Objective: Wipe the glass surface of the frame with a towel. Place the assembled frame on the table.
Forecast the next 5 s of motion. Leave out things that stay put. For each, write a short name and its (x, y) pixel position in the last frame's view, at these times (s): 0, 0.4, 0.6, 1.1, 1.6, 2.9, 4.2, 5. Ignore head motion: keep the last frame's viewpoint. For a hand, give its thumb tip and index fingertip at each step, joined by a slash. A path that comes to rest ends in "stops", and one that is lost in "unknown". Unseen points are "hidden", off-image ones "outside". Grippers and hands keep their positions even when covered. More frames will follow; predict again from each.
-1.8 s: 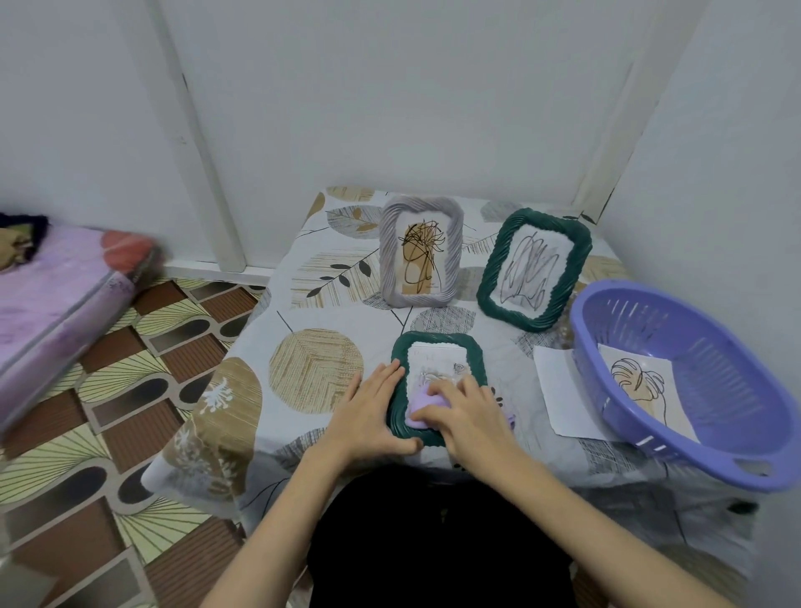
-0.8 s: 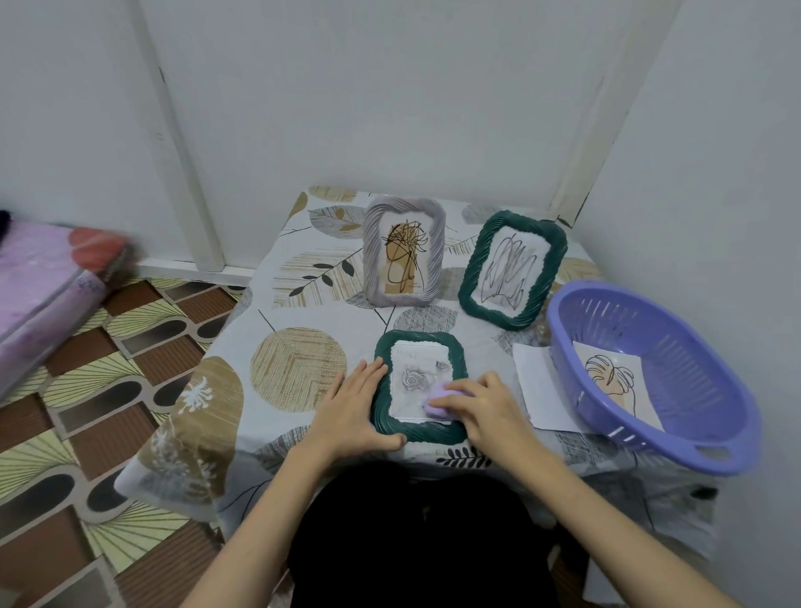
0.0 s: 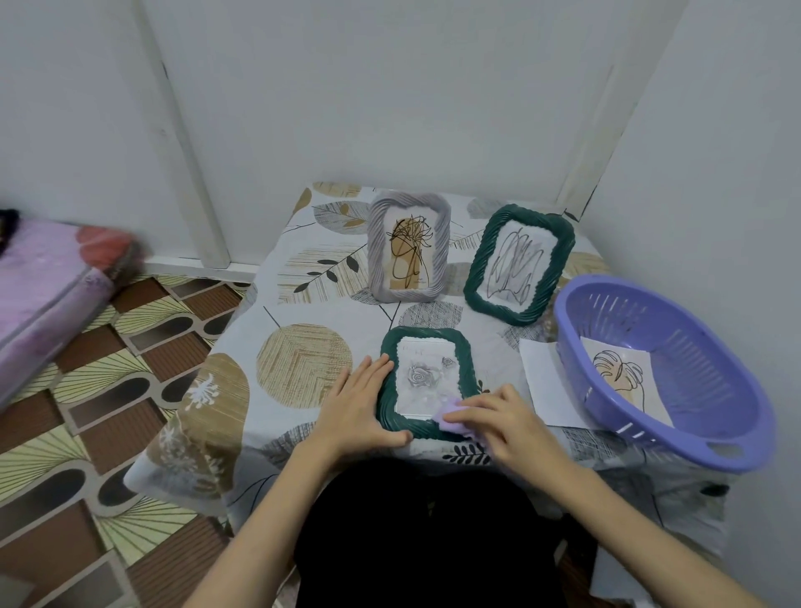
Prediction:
green frame with rose drawing: (427, 382) (428, 382) (427, 381) (425, 381) (427, 384) (440, 376) (438, 353) (343, 284)
purple towel: (453, 417) (459, 387) (446, 387) (428, 406) (407, 375) (402, 371) (299, 375) (299, 375)
left hand: (411, 436)/(394, 354) (411, 434)/(394, 355) (411, 435)/(394, 355) (411, 436)/(393, 355) (411, 435)/(394, 354) (397, 355)/(376, 314) (402, 353)/(395, 303) (313, 283)/(292, 225)
right hand: (471, 421)/(444, 413) (478, 391)/(455, 385) (462, 394)/(442, 388) (449, 413)/(423, 417) (408, 370)/(396, 358) (410, 367)/(408, 330) (473, 373)/(486, 342) (373, 272)/(373, 201)

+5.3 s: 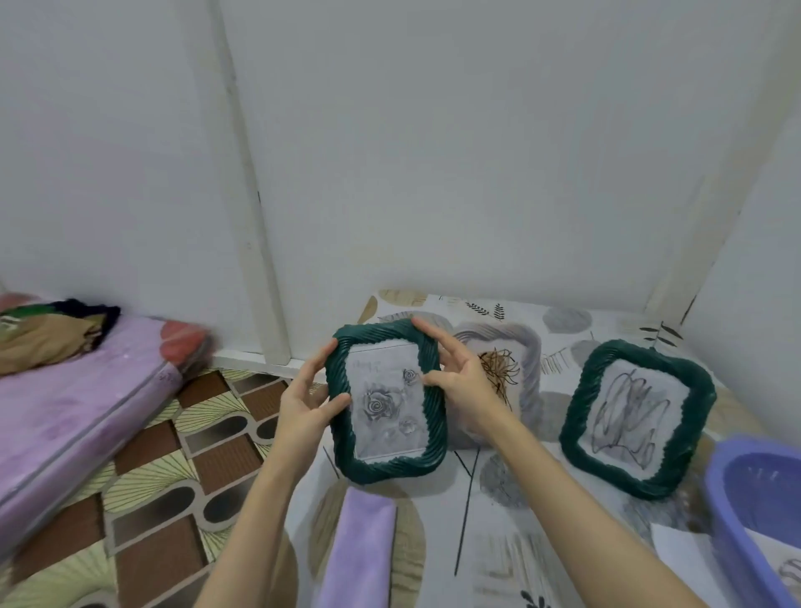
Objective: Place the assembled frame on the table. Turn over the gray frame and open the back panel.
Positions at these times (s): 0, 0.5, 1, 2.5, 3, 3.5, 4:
green frame with rose drawing: (387, 401) (365, 378) (376, 386) stops
gray picture frame: (497, 382) (497, 382) (497, 382) (636, 545) outside outside outside
brown cardboard back panel: hidden hidden hidden hidden (586, 602) outside outside
left hand: (354, 398)/(339, 343) (338, 379)/(323, 333) (353, 388)/(337, 344) (615, 559)/(631, 521) (584, 571)/(540, 466) (523, 575)/(473, 501) outside/(488, 509)
right hand: (419, 383)/(410, 323) (392, 363)/(383, 313) (403, 370)/(391, 318) (612, 497)/(653, 430) (640, 517)/(626, 459) (540, 551)/(563, 499) (553, 571)/(558, 554)

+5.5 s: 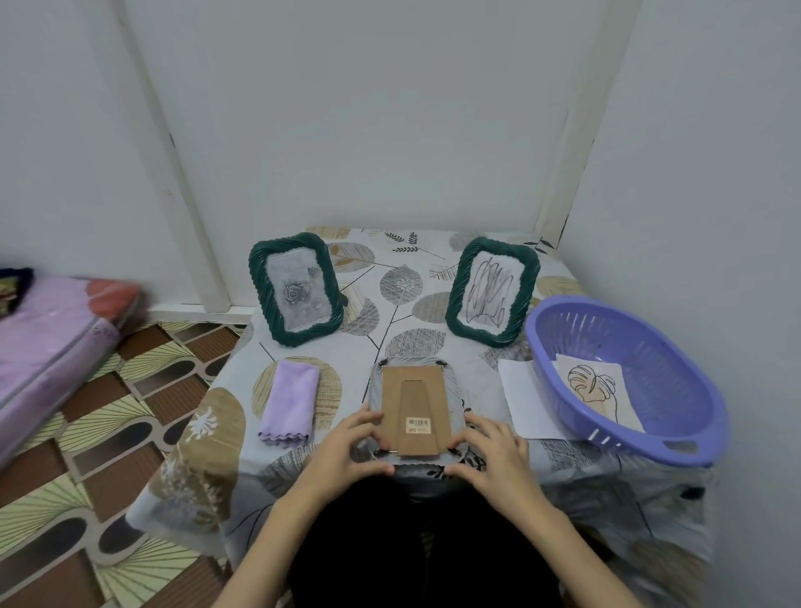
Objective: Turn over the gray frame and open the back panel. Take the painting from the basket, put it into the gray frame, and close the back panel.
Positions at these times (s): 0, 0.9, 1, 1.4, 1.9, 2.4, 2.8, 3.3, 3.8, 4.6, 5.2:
brown cardboard back panel: (416, 410) (411, 404) (411, 402) (413, 390) (353, 388) (346, 403) (341, 399) stops
paper print of vase with plant: hidden hidden hidden (421, 408) (421, 408) (421, 408) (419, 402) (429, 399) (440, 371) (544, 390) (532, 399)
purple plastic basket: (625, 379) (625, 379) (625, 379) (625, 379) (625, 379) (625, 379) (625, 379) (625, 379) (625, 379) (648, 361) (627, 370)
left hand: (400, 472)/(390, 451) (374, 420)/(376, 389) (376, 418)/(379, 388) (381, 395)/(390, 378) (319, 397)/(324, 359) (320, 397)/(328, 381) (387, 400)/(381, 386) (379, 400)/(384, 401) (428, 383)/(421, 338) (529, 405)/(516, 359) (510, 327)/(515, 321)
right hand: (447, 469)/(446, 447) (399, 427)/(436, 410) (401, 419)/(433, 409) (403, 413)/(437, 395) (449, 410)/(449, 391) (471, 411)/(464, 394) (441, 408)/(452, 391) (459, 403)/(464, 405) (471, 378)/(473, 373) (592, 373)/(581, 337) (556, 397)/(542, 363)

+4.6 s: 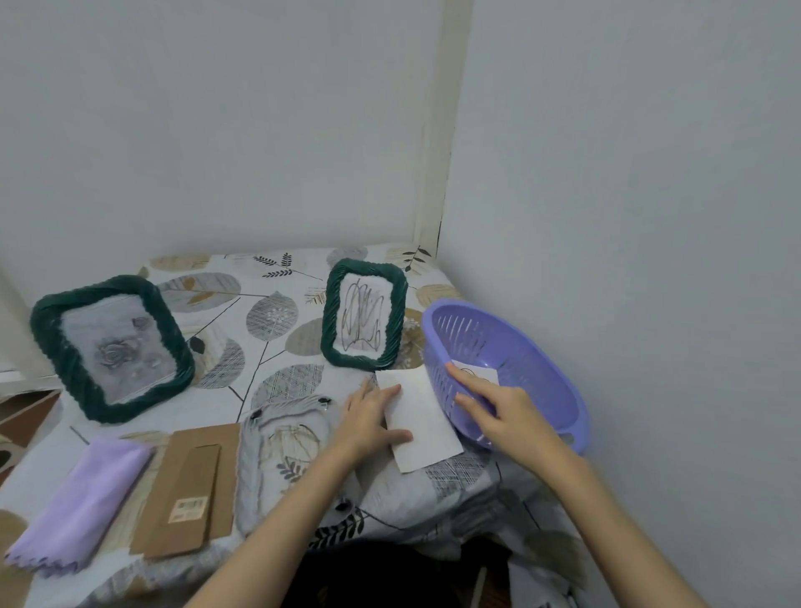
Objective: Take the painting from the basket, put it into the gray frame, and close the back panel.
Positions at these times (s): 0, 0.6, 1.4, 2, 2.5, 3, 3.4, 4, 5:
paper print of monstera leaf: (476, 375) (476, 375) (489, 367) (360, 350) (278, 455) (280, 470) (275, 474) (264, 483) (251, 485)
purple plastic basket: (504, 374) (488, 385) stops
left hand: (411, 432)/(396, 383) (380, 355)/(387, 345) (416, 378)/(410, 350) (360, 363)/(348, 314) (260, 463)/(263, 424) (270, 488)/(273, 439) (269, 494)/(270, 443) (271, 507)/(275, 457) (232, 479)/(186, 457)
right hand: (457, 395)/(443, 359) (428, 427)/(412, 392) (506, 378)/(509, 387) (358, 407)/(371, 357) (326, 452)/(313, 420) (335, 467)/(318, 441) (330, 485)/(320, 451) (320, 492)/(311, 456) (301, 490)/(305, 433)

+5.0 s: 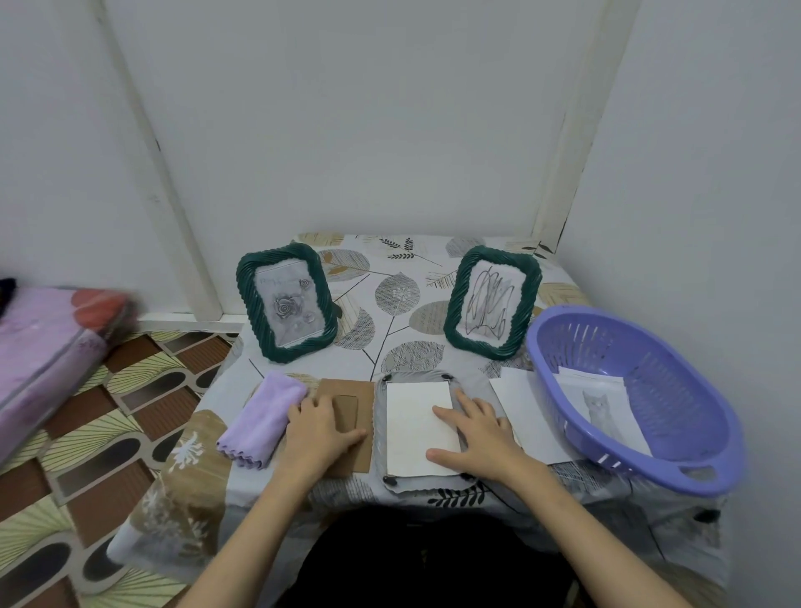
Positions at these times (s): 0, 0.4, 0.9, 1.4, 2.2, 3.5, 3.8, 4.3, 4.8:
brown cardboard back panel: (338, 425) (328, 410) (401, 401) (423, 418) (421, 425) (425, 431) stops
left hand: (367, 428)/(330, 401) (344, 417)/(317, 373) (396, 398)/(388, 368) (422, 414)/(409, 376) (422, 428)/(407, 381) (420, 443)/(399, 390) (422, 445)/(392, 393) (428, 452)/(412, 393) (428, 455)/(411, 396)
right hand: (427, 451)/(431, 402) (428, 452)/(433, 403) (435, 436)/(450, 387) (446, 442)/(452, 399) (446, 449)/(450, 401) (451, 452)/(453, 405) (452, 451)/(456, 401) (450, 424)/(450, 389) (445, 394)/(444, 376)

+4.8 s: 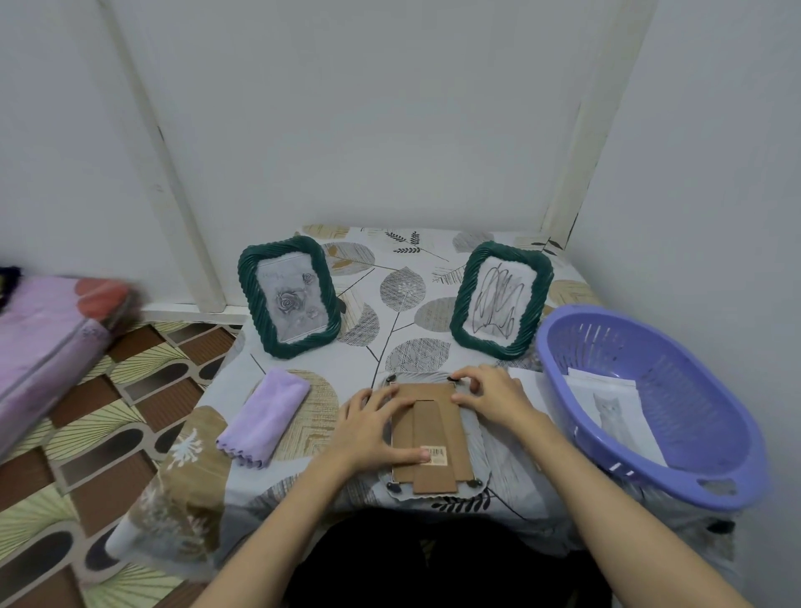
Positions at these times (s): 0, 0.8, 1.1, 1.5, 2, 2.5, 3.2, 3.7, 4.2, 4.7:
left hand: (433, 460)/(415, 396) (430, 456)/(415, 395) (429, 457)/(415, 396) (407, 395)/(394, 368) (406, 396)/(398, 380) (412, 396)/(398, 382) (447, 459)/(425, 411) (443, 457)/(424, 411) (441, 456)/(425, 409) (408, 489)/(409, 443)
right hand: (450, 394)/(450, 376) (453, 391)/(451, 377) (441, 410)/(445, 386) (441, 422)/(443, 393) (446, 423)/(444, 393) (444, 423)/(444, 394) (468, 491)/(457, 459) (466, 477)/(461, 466) (456, 470)/(452, 443) (444, 479)/(442, 440)

